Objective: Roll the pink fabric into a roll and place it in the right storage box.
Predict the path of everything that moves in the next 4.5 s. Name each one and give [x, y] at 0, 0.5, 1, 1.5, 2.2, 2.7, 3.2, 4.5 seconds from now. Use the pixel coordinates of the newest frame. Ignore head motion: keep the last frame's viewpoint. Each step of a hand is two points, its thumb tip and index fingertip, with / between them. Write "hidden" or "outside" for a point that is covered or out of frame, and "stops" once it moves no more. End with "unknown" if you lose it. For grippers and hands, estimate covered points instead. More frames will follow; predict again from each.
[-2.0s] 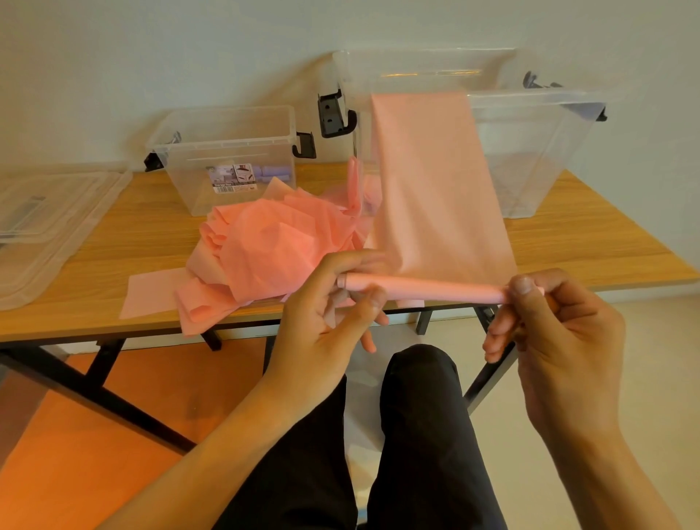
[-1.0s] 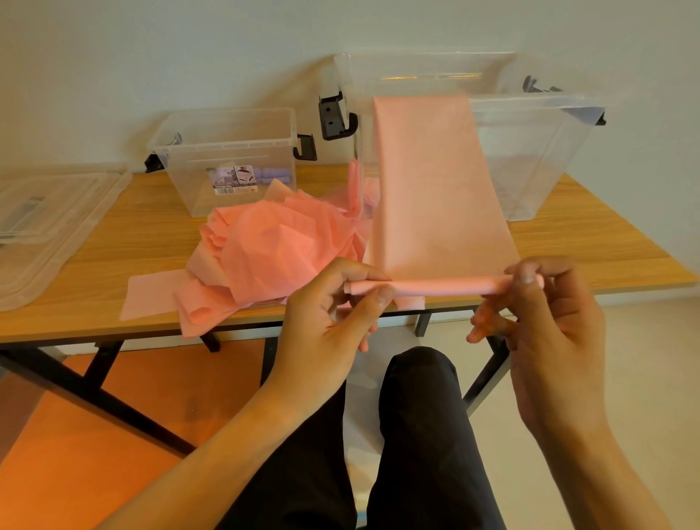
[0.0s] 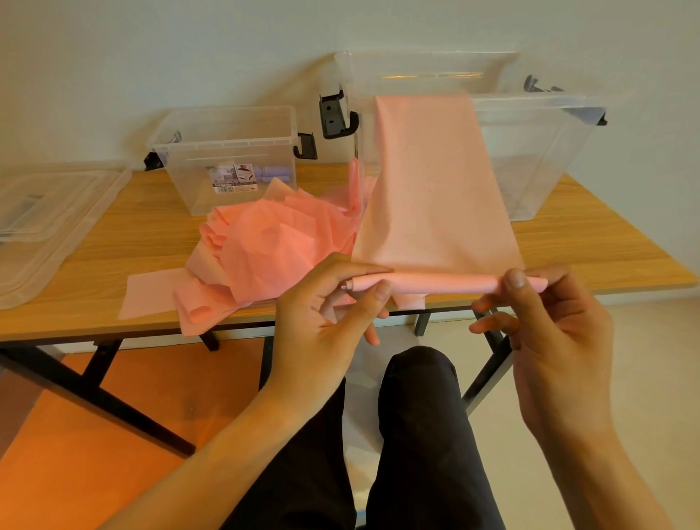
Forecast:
left hand: [383, 286]/[387, 271] [372, 286]/[372, 286] [380, 283]/[385, 272] [382, 283]/[380, 289] [376, 281]/[383, 268] [373, 276]/[379, 265] [378, 271]/[381, 265] [379, 279]/[374, 282]
right hand: [518, 273]/[510, 288] [510, 282]/[506, 261] [509, 279]/[510, 292] [504, 287]/[490, 268] [507, 274]/[494, 287] [495, 287]/[490, 267] [506, 279]/[494, 282] [498, 278]/[484, 279]

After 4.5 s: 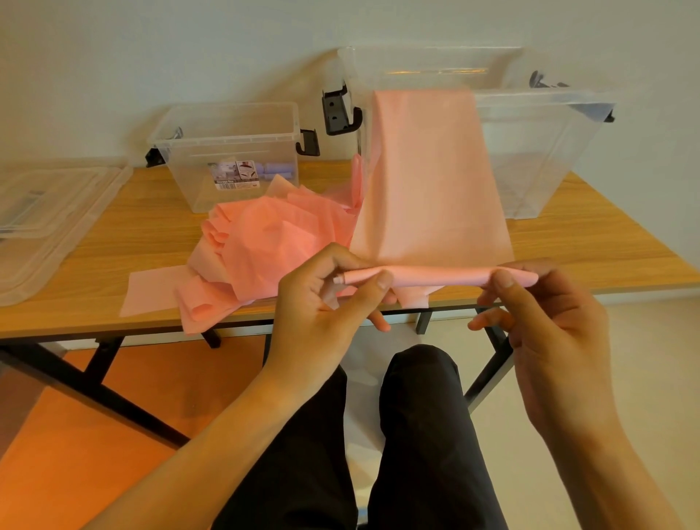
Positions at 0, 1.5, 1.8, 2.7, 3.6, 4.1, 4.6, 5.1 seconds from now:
pink fabric strip with rolled end: [437, 275] [434, 270] [433, 268] [434, 262] [435, 265] [442, 263] [444, 259] [441, 255]
left hand: [384, 277]/[378, 280] [384, 273]/[378, 256] [382, 273]/[382, 268] [382, 264]/[377, 269] [380, 270]/[379, 254] [386, 271]/[389, 255] [383, 267]/[384, 242] [383, 261]/[379, 244]
right hand: [505, 277]/[490, 278] [502, 267]/[489, 271] [485, 274]/[492, 248] [497, 266]/[498, 239] [506, 262]/[502, 244] [510, 258]/[503, 259] [515, 254]/[500, 256] [507, 258]/[502, 247]

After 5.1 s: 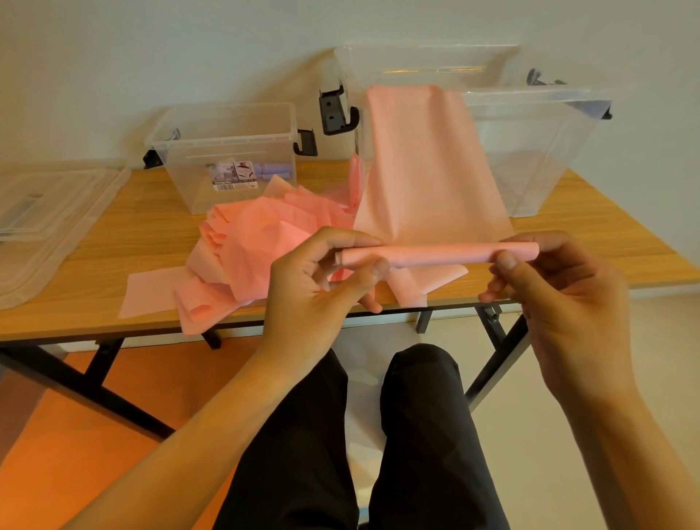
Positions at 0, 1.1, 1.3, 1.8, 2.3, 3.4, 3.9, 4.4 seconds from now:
pink fabric strip with rolled end: [437, 254] [439, 261] [435, 263] [439, 261] [425, 265] [430, 269] stops
left hand: [379, 261]/[376, 243] [384, 271]/[383, 243] [382, 271]/[379, 251] [389, 268]/[385, 242] [375, 266]/[373, 259] [378, 272]/[379, 253] [385, 280]/[388, 252] [389, 283]/[389, 255]
right hand: [503, 256]/[499, 245] [506, 252]/[502, 259] [503, 246]/[499, 258] [505, 254]/[492, 261] [483, 267]/[479, 248] [491, 259]/[487, 247] [485, 265]/[481, 259] [486, 263]/[478, 263]

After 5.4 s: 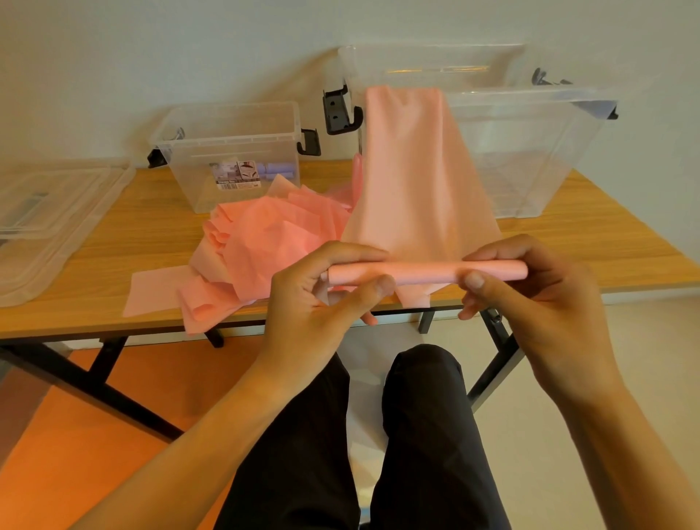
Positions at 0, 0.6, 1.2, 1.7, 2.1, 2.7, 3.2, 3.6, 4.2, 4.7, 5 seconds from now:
pink fabric strip with rolled end: [427, 272] [429, 273] [432, 271] [423, 275] [434, 273] [435, 285] [427, 288] [425, 287] stops
left hand: [383, 277]/[384, 255] [388, 275]/[380, 244] [392, 289]/[391, 254] [386, 274]/[381, 267] [386, 276]/[385, 255] [391, 298]/[383, 267] [384, 296]/[382, 278] [388, 296]/[386, 282] [389, 293]/[389, 275] [388, 291]/[381, 266] [388, 294]/[381, 264]
right hand: [472, 276]/[468, 263] [470, 281]/[466, 275] [474, 278]/[468, 271] [464, 283]/[463, 265] [476, 272]/[473, 270] [463, 297]/[480, 276] [471, 293]/[469, 285] [465, 289]/[465, 272] [459, 289]/[460, 269] [457, 291]/[459, 271] [467, 285]/[458, 282]

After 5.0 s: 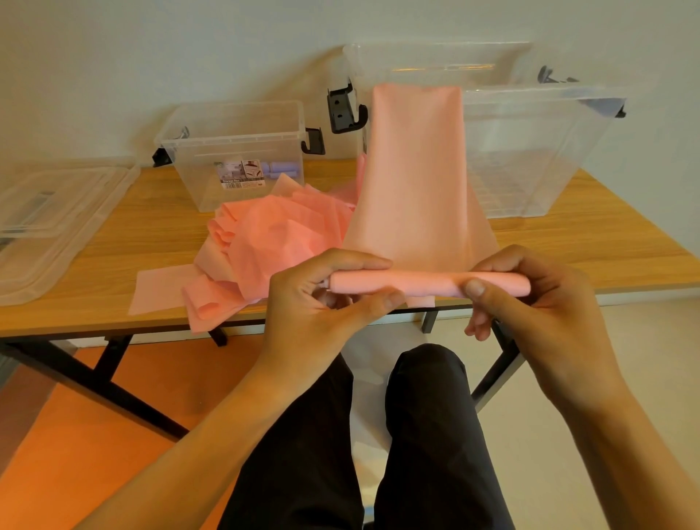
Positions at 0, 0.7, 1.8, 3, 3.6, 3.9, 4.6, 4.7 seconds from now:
pink fabric strip with rolled end: [429, 283] [430, 292] [433, 295] [434, 292] [437, 295] [444, 293] [438, 283] [437, 283]
left hand: [394, 294]/[388, 264] [398, 297]/[385, 276] [400, 305]/[394, 283] [393, 300]/[391, 289] [392, 289]/[391, 277] [404, 303]/[402, 277] [394, 288]/[393, 273] [393, 287]/[394, 276]
right hand: [474, 284]/[465, 282] [468, 282]/[467, 290] [472, 311]/[471, 285] [476, 298]/[479, 278] [474, 305]/[474, 283] [492, 291]/[480, 284] [477, 297]/[474, 263] [479, 296]/[474, 262]

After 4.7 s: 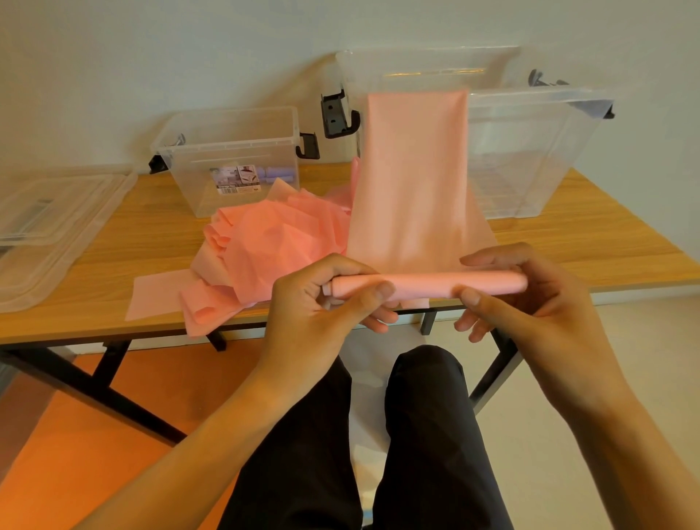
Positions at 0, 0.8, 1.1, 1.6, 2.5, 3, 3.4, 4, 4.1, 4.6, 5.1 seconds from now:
pink fabric strip with rolled end: [428, 284] [429, 293] [437, 289] [439, 289] [434, 289] [437, 282] [440, 280] [440, 276] stops
left hand: [384, 288]/[386, 278] [379, 294]/[382, 279] [393, 300]/[389, 271] [392, 295]/[394, 277] [394, 291]/[393, 271] [399, 293]/[402, 274] [399, 295]/[397, 267] [395, 287]/[392, 265] [393, 287]/[391, 272] [396, 285]/[389, 249] [399, 283]/[398, 263]
right hand: [468, 295]/[464, 262] [476, 311]/[469, 284] [488, 294]/[473, 280] [486, 299]/[480, 282] [475, 302]/[472, 276] [473, 301]/[475, 267] [478, 288]/[476, 274] [483, 280]/[481, 267] [473, 287]/[478, 260] [483, 276]/[476, 269] [488, 281]/[478, 266]

